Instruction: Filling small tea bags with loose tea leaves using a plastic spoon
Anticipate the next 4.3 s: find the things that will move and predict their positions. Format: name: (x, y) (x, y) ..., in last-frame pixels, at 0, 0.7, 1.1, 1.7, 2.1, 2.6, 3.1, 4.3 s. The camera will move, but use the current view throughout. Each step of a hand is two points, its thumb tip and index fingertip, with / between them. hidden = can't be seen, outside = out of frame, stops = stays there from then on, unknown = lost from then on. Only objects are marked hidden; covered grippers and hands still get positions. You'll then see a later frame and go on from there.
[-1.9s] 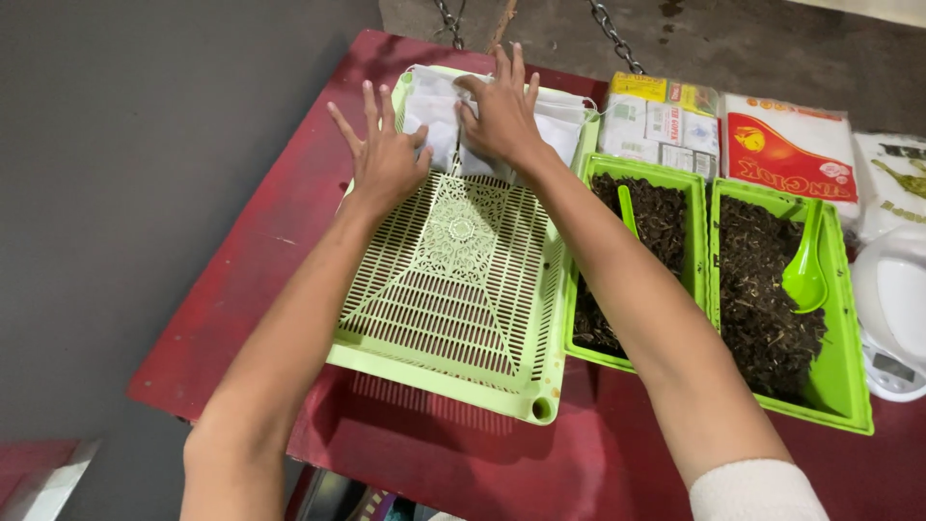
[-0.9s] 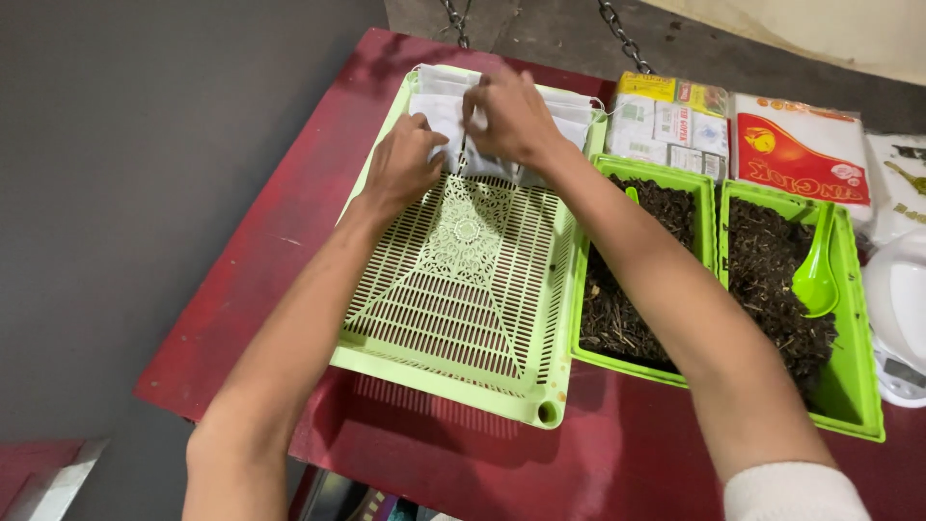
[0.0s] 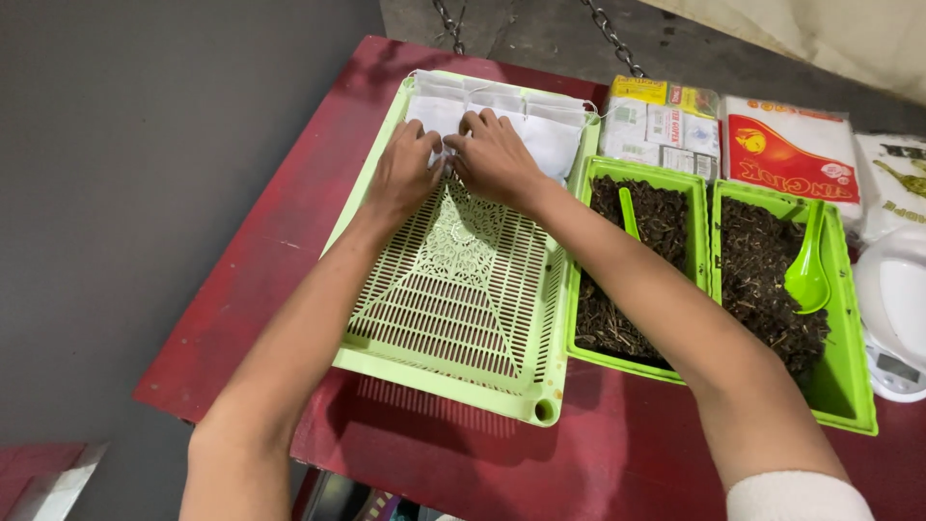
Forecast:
filled white tea bag: (553, 148) (542, 165) (544, 156) (538, 152) (537, 153) (543, 155) hidden (532, 155)
left hand: (443, 156)/(438, 151) (491, 179)/(494, 154) (469, 178)/(483, 172) (464, 167)/(471, 162) (444, 168)/(445, 163) (463, 141)/(465, 134) (639, 179)/(651, 173) outside
right hand: (452, 159)/(448, 150) (505, 165)/(511, 158) (520, 188)/(517, 169) (548, 184)/(542, 169) (542, 182)/(540, 169) (575, 168)/(570, 158) (748, 212)/(750, 188) outside

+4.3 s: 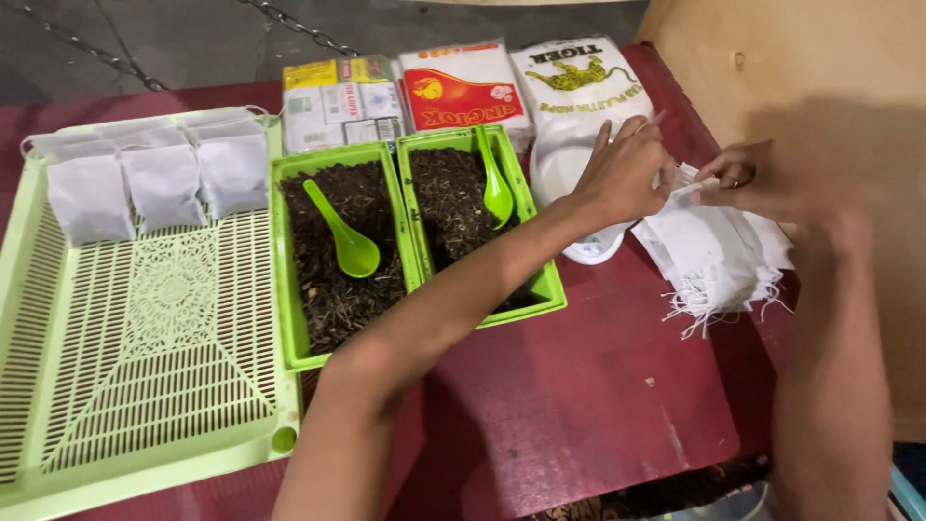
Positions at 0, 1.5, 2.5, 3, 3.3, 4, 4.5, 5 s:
white drawstring tea bag: hidden (635, 171) (415, 154) (423, 184) (440, 185) (429, 165) (432, 157) (425, 157)
left hand: (656, 188)/(664, 198) (624, 157)/(616, 158) (423, 189)/(401, 156) (423, 187)/(421, 166) (432, 173)/(428, 154) (437, 164)/(427, 136) (417, 148)/(417, 132) (414, 147)/(414, 126)
right hand: (692, 199)/(699, 186) (633, 151)/(637, 141) (445, 147)/(436, 145) (431, 165)/(423, 157) (452, 159)/(440, 154) (447, 137)/(428, 127) (467, 148)/(454, 142) (440, 174)/(435, 157)

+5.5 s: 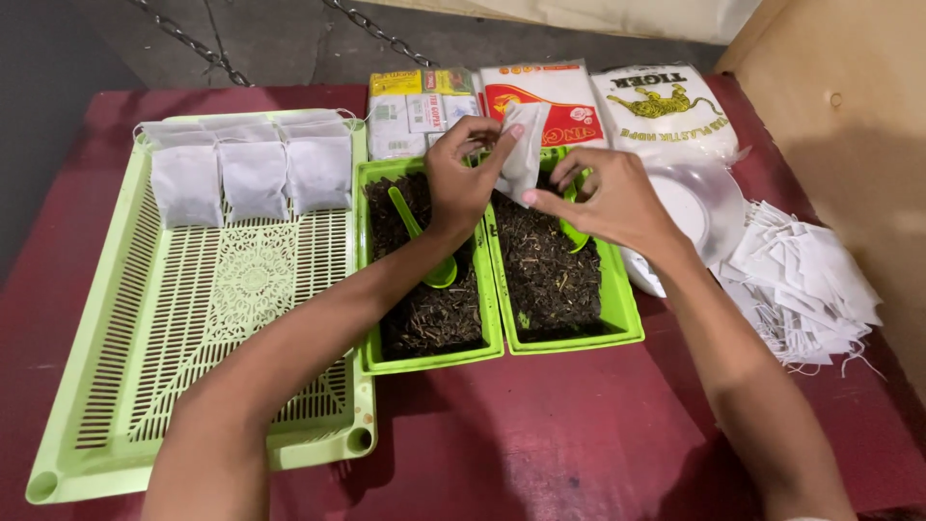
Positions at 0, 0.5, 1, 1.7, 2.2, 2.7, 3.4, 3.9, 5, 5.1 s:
white drawstring tea bag: (521, 149) (519, 146) (532, 142) (543, 158) (527, 139) (530, 136) (510, 125) (526, 142) stops
green plastic spoon: (574, 229) (574, 229) (574, 229) (574, 229) (574, 210) (573, 200) (539, 180) (595, 159) (571, 161) (571, 162)
left hand: (516, 134)/(506, 131) (514, 127)/(501, 130) (517, 133)/(519, 132) (527, 146)/(530, 140) (515, 126)/(511, 113) (521, 121)/(518, 108) (500, 117)/(495, 99) (521, 130)/(513, 118) (511, 123)/(509, 114) (512, 126)/(509, 117)
right hand: (529, 202)/(553, 183) (514, 216)/(533, 209) (558, 194)/(548, 157) (575, 158)/(567, 129) (569, 173)/(575, 163) (570, 173)/(565, 140) (564, 208)/(543, 192) (610, 154)/(617, 145) (581, 157)/(580, 153) (583, 162)/(580, 158)

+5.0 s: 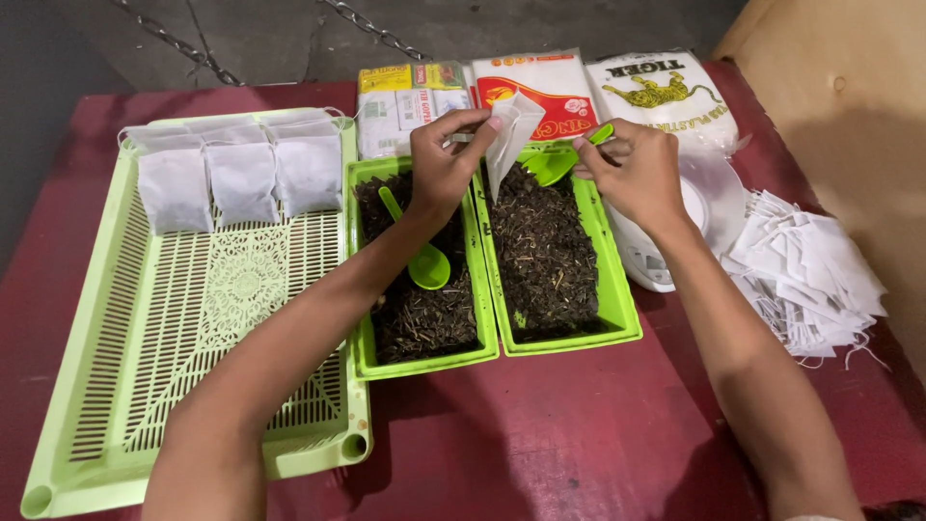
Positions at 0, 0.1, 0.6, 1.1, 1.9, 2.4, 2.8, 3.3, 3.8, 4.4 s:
white drawstring tea bag: (511, 137) (511, 137) (521, 138) (536, 145) (551, 161) (553, 157) (546, 155) (539, 156) (523, 142) (494, 127)
green plastic spoon: (561, 159) (561, 160) (600, 132) (647, 109) (621, 138) (588, 140) (574, 134) (571, 144) (610, 114) (534, 210)
left hand: (501, 120)/(498, 111) (501, 122)/(499, 114) (510, 135)/(507, 117) (525, 149)/(520, 132) (549, 174)/(552, 164) (549, 172)/(555, 164) (529, 154)/(529, 146) (526, 153)/(529, 146) (510, 134)/(504, 123) (483, 116)/(483, 107)
right hand: (574, 153)/(572, 148) (576, 158)/(573, 154) (623, 110)/(658, 142) (683, 69)/(689, 85) (629, 105)/(634, 118) (572, 148)/(572, 140) (580, 139)/(569, 128) (573, 155)/(562, 151) (636, 118)/(639, 109) (567, 182)/(555, 182)

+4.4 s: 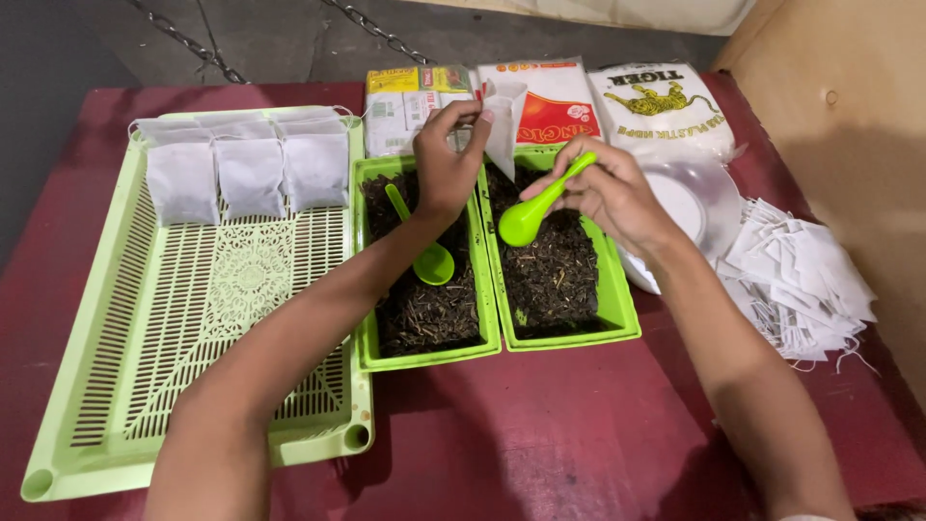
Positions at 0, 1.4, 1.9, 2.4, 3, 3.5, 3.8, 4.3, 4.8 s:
white drawstring tea bag: (501, 127) (510, 135) (514, 140) (516, 137) (523, 148) (523, 148) (524, 151) (528, 153) (538, 159)
green plastic spoon: (538, 207) (572, 267) (561, 216) (616, 168) (600, 168) (582, 166) (581, 163) (586, 158) (643, 116)
left hand: (490, 116)/(490, 107) (496, 124)/(496, 114) (499, 123)/(502, 122) (503, 124)/(504, 123) (510, 134)/(511, 135) (511, 136)/(510, 133) (512, 140)/(511, 136) (517, 141)/(517, 139) (530, 155)/(527, 149)
right hand: (571, 182)/(559, 180) (564, 250)/(564, 257) (574, 199)/(565, 196) (643, 118)/(640, 132) (614, 124)/(623, 134) (588, 161)/(593, 145) (586, 155)/(591, 147) (595, 142)/(597, 138) (665, 90)/(680, 96)

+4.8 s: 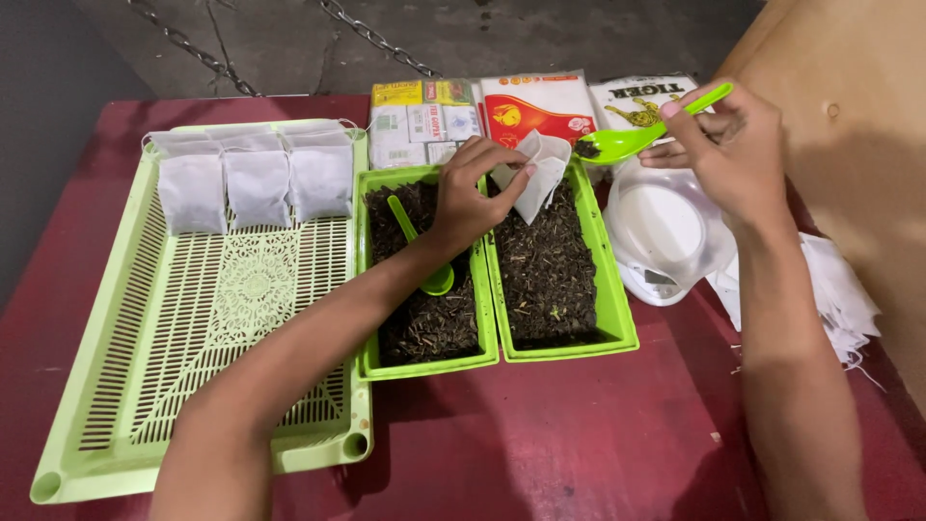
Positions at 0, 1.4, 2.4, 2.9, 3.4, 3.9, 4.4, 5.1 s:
white drawstring tea bag: (537, 174) (540, 176) (526, 164) (529, 168) (533, 172) (542, 188) (540, 195) (527, 160)
green plastic spoon: (639, 133) (614, 130) (594, 197) (585, 194) (603, 172) (627, 130) (597, 141) (582, 166)
left hand: (529, 170)/(526, 164) (524, 170)/(522, 158) (514, 154)/(518, 148) (519, 159)/(521, 151) (522, 163)/(525, 152) (539, 177)/(536, 161) (535, 170)/(536, 159) (512, 153)/(514, 143)
right hand: (661, 108)/(675, 114) (632, 129)/(649, 120) (598, 188)/(608, 179) (592, 183)/(593, 179) (619, 150)/(623, 146) (644, 115)/(662, 118) (613, 139)/(621, 143) (595, 167)/(597, 161)

